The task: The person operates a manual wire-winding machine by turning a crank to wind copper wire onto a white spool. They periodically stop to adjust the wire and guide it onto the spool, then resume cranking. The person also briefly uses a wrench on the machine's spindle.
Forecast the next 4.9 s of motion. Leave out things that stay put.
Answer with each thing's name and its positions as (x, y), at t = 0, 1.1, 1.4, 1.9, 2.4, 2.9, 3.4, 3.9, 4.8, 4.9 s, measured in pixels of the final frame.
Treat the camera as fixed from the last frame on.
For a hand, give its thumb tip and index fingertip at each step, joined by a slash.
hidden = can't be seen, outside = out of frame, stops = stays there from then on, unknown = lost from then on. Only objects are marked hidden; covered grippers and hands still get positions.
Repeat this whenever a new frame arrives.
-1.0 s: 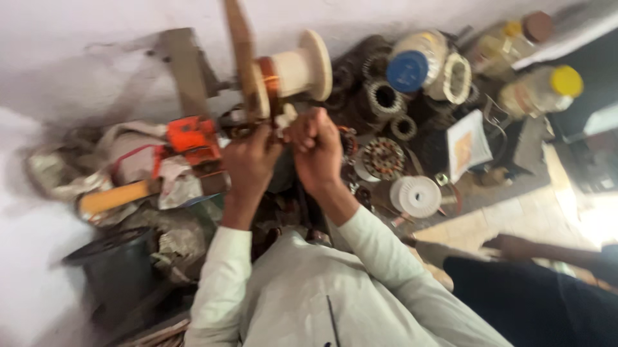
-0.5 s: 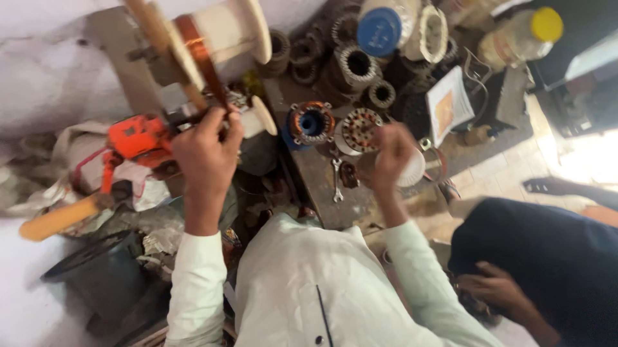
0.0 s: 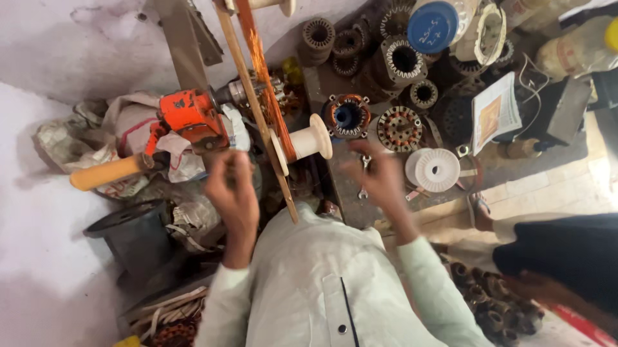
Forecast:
wooden winding arm with white spools and copper coil: (253, 101) (254, 122) (257, 128) (260, 133) (268, 144) (268, 148) (263, 142) stops
left hand: (245, 151)/(243, 144) (269, 174)/(279, 162) (289, 200)/(280, 199) (295, 219)/(281, 207) (293, 222)/(280, 205) (296, 223)/(285, 207) (293, 220)/(282, 204) (288, 207)/(285, 180) (285, 208)/(278, 180) (286, 209)/(278, 181)
right hand: (351, 168)/(360, 147) (271, 254)/(271, 200) (274, 250)/(272, 208) (278, 235)/(269, 203) (303, 227)/(288, 202) (300, 223)/(299, 214) (319, 218)/(331, 218) (316, 215)/(308, 208) (292, 183)/(285, 184) (290, 182)/(283, 185)

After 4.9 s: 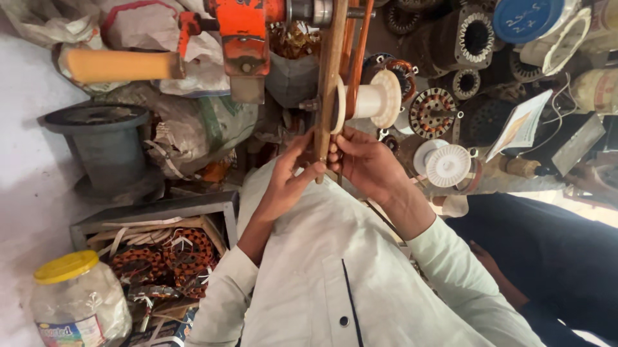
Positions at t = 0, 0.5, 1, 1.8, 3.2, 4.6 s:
wooden winding arm with white spools and copper coil: (329, 77) (331, 78) (332, 46) outside (300, 24) (281, 47)
small steel wrench: (410, 138) (410, 138) (410, 138) (399, 123) (328, 142) hidden
left hand: (324, 164)/(319, 128) (324, 160)/(319, 127) (323, 160)/(313, 115) (331, 111)/(306, 61) (309, 160)/(294, 98) (250, 103)/(261, 113)
right hand: (340, 135)/(329, 135) (340, 133)/(331, 133) (387, 136)/(389, 129) (394, 142)/(403, 143) (372, 174)/(352, 166) (349, 212)/(347, 199)

